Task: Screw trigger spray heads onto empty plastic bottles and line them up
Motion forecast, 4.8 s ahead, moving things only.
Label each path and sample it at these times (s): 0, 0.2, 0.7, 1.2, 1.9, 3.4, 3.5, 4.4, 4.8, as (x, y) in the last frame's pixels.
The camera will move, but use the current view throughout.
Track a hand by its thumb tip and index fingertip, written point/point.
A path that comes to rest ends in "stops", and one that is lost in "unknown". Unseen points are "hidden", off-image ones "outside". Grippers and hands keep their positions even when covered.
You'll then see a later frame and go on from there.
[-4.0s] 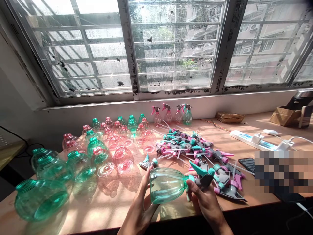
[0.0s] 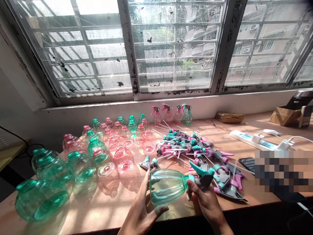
left hand: (164, 203)/(148, 167) (161, 199)/(149, 168) (164, 202)/(148, 167) (165, 201)/(148, 166) (163, 199)/(148, 167) (159, 197)/(147, 168) (162, 199)/(146, 167) (163, 197)/(149, 166) (165, 201)/(148, 167)

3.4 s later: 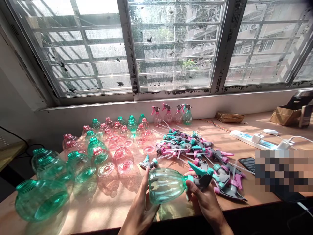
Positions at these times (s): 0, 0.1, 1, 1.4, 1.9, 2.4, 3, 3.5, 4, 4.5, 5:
left hand: (159, 196)/(146, 168) (162, 199)/(146, 167) (163, 197)/(149, 166) (165, 201)/(148, 166) (163, 199)/(148, 168) (162, 198)/(147, 167) (161, 195)/(149, 167) (162, 196)/(148, 166) (165, 200)/(150, 166) stops

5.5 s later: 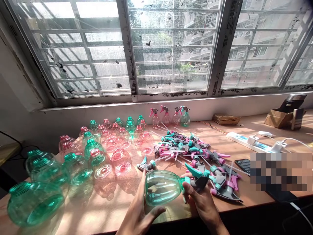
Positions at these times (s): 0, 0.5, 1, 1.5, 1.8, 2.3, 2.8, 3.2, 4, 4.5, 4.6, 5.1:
left hand: (161, 202)/(146, 169) (161, 202)/(144, 169) (159, 199)/(144, 169) (158, 195)/(146, 168) (161, 201)/(146, 169) (160, 201)/(143, 170) (158, 198)/(144, 169) (162, 201)/(148, 168) (160, 201)/(145, 169) (158, 198)/(145, 170) (158, 199)/(144, 170) (161, 197)/(146, 166)

